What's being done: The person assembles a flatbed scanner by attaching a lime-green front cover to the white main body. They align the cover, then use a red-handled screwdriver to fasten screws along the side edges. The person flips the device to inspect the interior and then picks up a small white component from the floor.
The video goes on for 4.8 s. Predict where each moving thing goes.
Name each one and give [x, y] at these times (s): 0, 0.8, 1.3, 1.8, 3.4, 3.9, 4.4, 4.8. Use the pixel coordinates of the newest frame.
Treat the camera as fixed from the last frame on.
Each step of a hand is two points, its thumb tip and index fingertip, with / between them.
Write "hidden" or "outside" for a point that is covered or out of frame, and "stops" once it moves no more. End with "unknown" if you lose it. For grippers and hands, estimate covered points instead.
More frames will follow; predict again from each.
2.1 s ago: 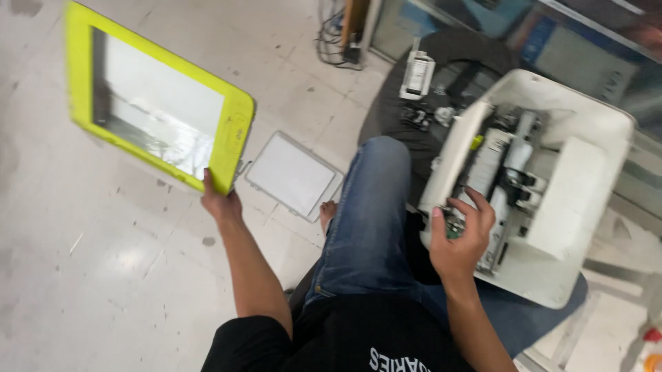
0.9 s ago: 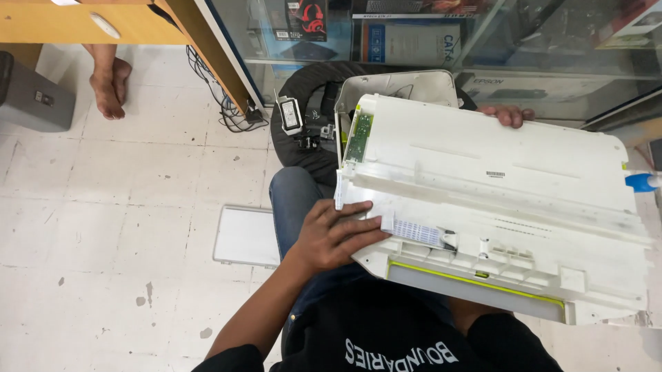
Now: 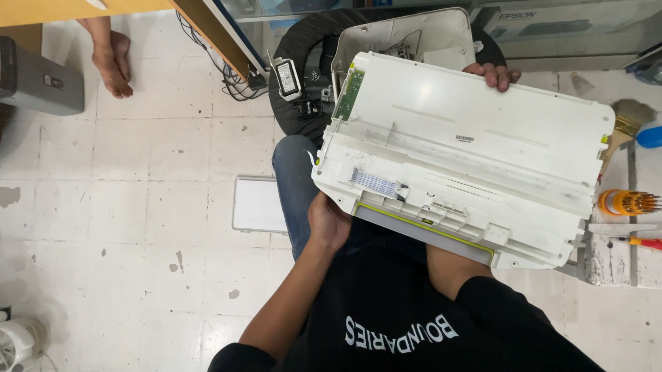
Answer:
lime-green scanner cover with glass: [463, 160] [460, 156] [476, 155] [468, 161] [525, 188] [526, 199] [518, 101] [461, 109]
left hand: [328, 182]/[340, 173] [318, 177]/[338, 168] [341, 167]/[349, 164] [341, 163]/[347, 160] [403, 248]/[413, 246] [444, 225]/[452, 205] [395, 108]/[398, 80] [362, 146]/[360, 130]
right hand: [520, 145]/[492, 111] [514, 164]/[493, 131] [558, 210]/[550, 179] [651, 222]/[660, 189] outside unknown

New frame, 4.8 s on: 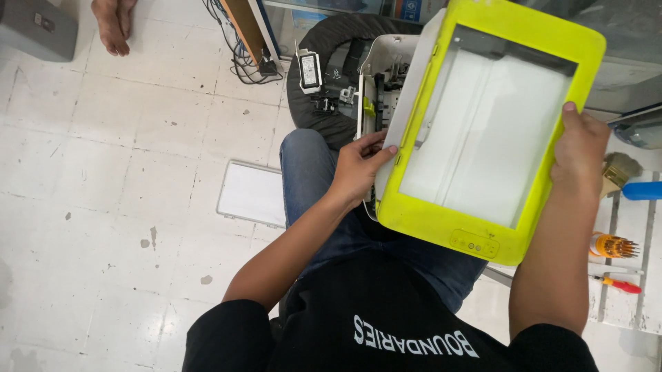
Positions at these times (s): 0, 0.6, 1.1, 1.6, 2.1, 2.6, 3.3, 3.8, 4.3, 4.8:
lime-green scanner cover with glass: [491, 129] [448, 146] [433, 133] [453, 125] [448, 134] [430, 131] [428, 132] [431, 128] stops
left hand: [395, 148]/[390, 132] [378, 171]/[371, 161] [363, 160]/[357, 152] [376, 134]/[373, 125] [369, 161]/[366, 151] [362, 156]/[355, 150] [364, 159]/[358, 147] [369, 158]/[363, 147] [364, 160]/[361, 146] [361, 151]/[353, 141]
right hand: [569, 103]/[556, 111] [504, 105]/[502, 116] [483, 94]/[483, 109] [519, 71]/[520, 90] [517, 88]/[520, 111] [485, 95]/[492, 102] [479, 97]/[496, 101] [483, 105]/[500, 99] [483, 120]/[499, 109] [478, 141]/[495, 128]

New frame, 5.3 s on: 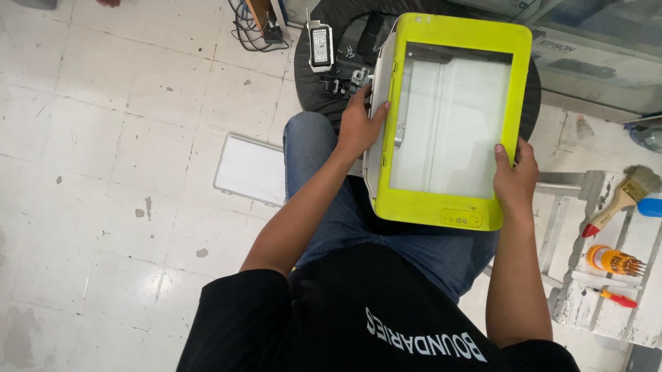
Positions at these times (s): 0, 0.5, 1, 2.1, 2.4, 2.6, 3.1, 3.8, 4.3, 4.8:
lime-green scanner cover with glass: [452, 122] [453, 119] [451, 120] [447, 117] [437, 112] [438, 110] [444, 113] [453, 118] stops
left hand: [387, 104]/[368, 82] [386, 116]/[376, 92] [380, 155]/[363, 138] [361, 154]/[371, 145] [367, 156]/[380, 144] [362, 145]/[367, 128] [374, 139]/[361, 121] [378, 151]/[364, 123] [374, 170]/[364, 132] [371, 170]/[363, 134]
right hand: [498, 144]/[510, 138] [498, 144]/[509, 137] [498, 143]/[509, 137] [367, 177]/[386, 159] [380, 175]/[386, 162] [379, 176]/[387, 162] [377, 169]/[387, 156] [379, 171]/[385, 165] [516, 150]/[519, 156] [509, 154]/[494, 159]

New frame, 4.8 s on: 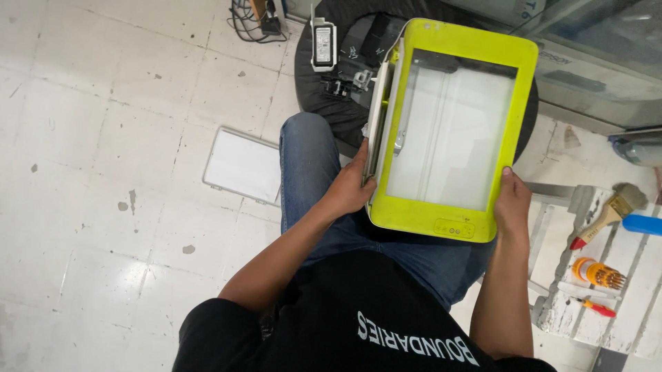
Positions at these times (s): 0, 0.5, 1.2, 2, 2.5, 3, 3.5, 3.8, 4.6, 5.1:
red-handled screwdriver: [597, 307] [597, 307] [597, 307] [597, 307] [597, 307] [597, 307] [589, 308] [574, 291] [418, 136] [391, 128]
left hand: [373, 179]/[367, 141] [374, 180]/[367, 142] [364, 146]/[364, 119] [343, 54]/[341, 55] [351, 60]/[344, 54] [350, 78]/[344, 67] [363, 144]/[356, 138] [365, 186]/[360, 178] [367, 171]/[367, 153] [371, 173]/[373, 156]
right hand: [509, 168]/[494, 172] [521, 93]/[503, 110] [503, 175]/[492, 182] [508, 176]/[498, 181] [537, 197]/[539, 197] [627, 321]/[623, 330] [598, 308]/[594, 305] [581, 290]/[576, 295] [430, 128]/[422, 121] [400, 115]/[395, 107]

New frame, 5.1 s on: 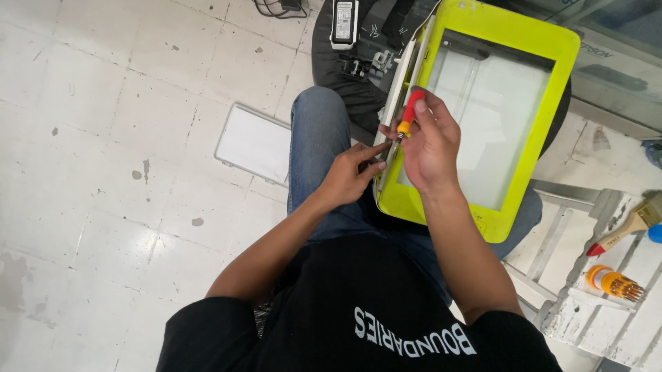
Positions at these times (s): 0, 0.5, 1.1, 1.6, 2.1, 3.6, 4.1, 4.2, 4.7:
red-handled screwdriver: [409, 116] [406, 125] [394, 146] [395, 148] [394, 156] [393, 178] [396, 183] [397, 185] [397, 171]
left hand: [384, 162]/[387, 145] [382, 178]/[382, 161] [381, 177]/[371, 147] [379, 176]/[373, 147] [381, 176]/[375, 151] [377, 181]/[377, 148] [378, 182]/[380, 147] [378, 182]/[380, 147] [378, 183]/[376, 144]
right hand: [419, 102]/[416, 93] [418, 114]/[418, 101] [401, 144]/[408, 120] [399, 149]/[408, 125] [390, 161]/[406, 140] [388, 182]/[403, 171] [393, 184]/[411, 177] [392, 187]/[410, 181] [390, 173]/[407, 162]

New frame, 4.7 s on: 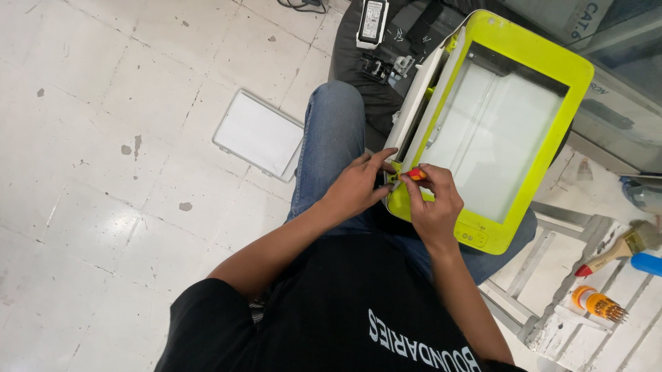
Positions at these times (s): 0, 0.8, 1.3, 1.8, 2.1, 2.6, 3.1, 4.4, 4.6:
lime-green scanner cover with glass: [489, 131] [487, 136] [482, 138] [481, 139] [479, 140] [480, 138] [477, 137] [479, 131] [480, 129]
red-handled screwdriver: [415, 175] [402, 180] [404, 182] [402, 178] [402, 181] [402, 178] [398, 178] [418, 172] [408, 173]
left hand: [389, 185]/[393, 147] [397, 184]/[401, 150] [397, 187]/[405, 149] [394, 185]/[410, 143] [399, 187]/[416, 143] [396, 186]/[417, 140] [396, 191]/[419, 135] [388, 180]/[393, 153] [395, 193]/[404, 154]
right hand: [407, 176]/[426, 166] [393, 176]/[400, 170] [397, 180]/[404, 171] [398, 182]/[399, 168] [393, 181]/[404, 166] [399, 182]/[401, 170] [403, 181]/[406, 172] [413, 174]/[424, 155] [405, 175]/[415, 156]

